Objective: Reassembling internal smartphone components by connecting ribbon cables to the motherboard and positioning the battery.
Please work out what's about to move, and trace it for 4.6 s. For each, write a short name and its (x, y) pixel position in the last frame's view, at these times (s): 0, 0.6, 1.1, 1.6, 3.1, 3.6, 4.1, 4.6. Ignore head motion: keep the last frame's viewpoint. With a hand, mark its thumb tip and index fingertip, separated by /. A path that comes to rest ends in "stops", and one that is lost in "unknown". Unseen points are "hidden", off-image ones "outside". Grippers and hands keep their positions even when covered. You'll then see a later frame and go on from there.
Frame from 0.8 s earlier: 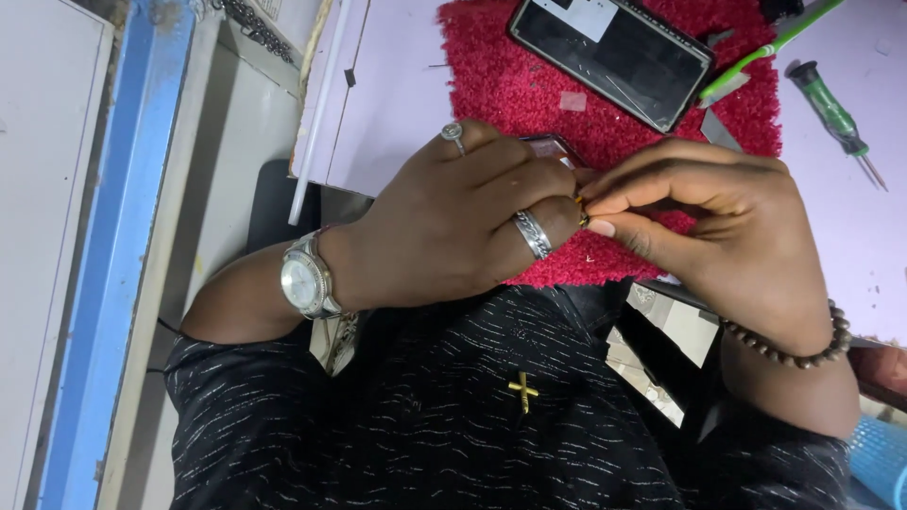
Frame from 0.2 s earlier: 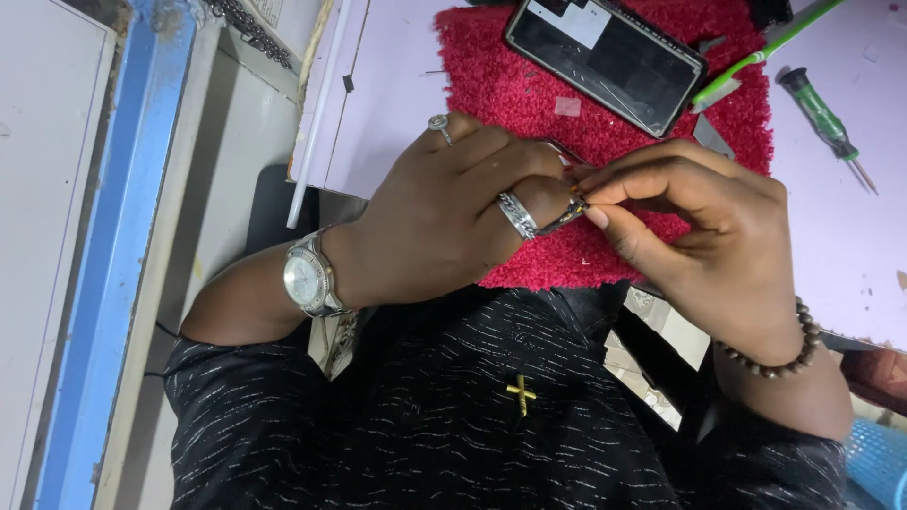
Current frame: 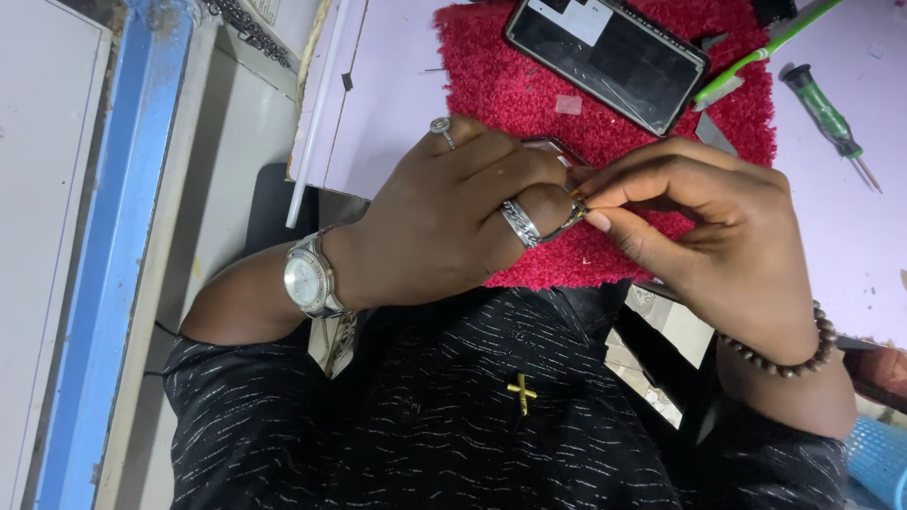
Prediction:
opened smartphone body: (556, 173) (554, 167) (557, 169) (550, 165) (566, 195) (565, 192) (552, 185) (581, 145)
left hand: (562, 188)/(562, 198) (560, 189)/(562, 193) (556, 184)/(556, 195) (562, 191)/(563, 193) (553, 172)/(548, 184) (536, 165)/(545, 181) (556, 178)/(535, 178) (510, 128)/(532, 153)
right hand: (585, 215)/(589, 204) (585, 209)/(589, 199) (585, 211)/(587, 203) (581, 209)/(586, 196) (583, 202)/(589, 189) (582, 195)/(588, 184) (572, 190)/(584, 181) (573, 177)/(585, 165)

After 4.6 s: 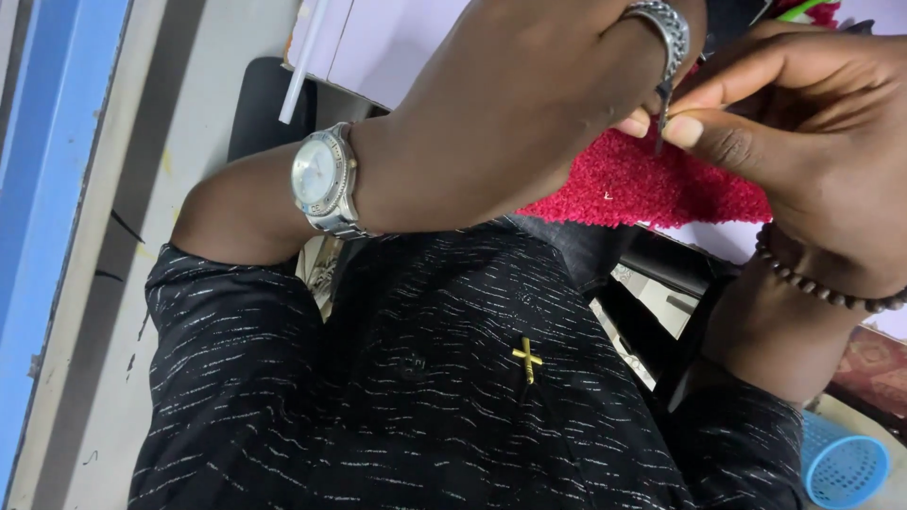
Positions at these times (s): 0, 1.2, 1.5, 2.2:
left hand: (609, 32)/(637, 68) (606, 30)/(640, 52) (619, 31)/(638, 55) (615, 42)/(646, 50)

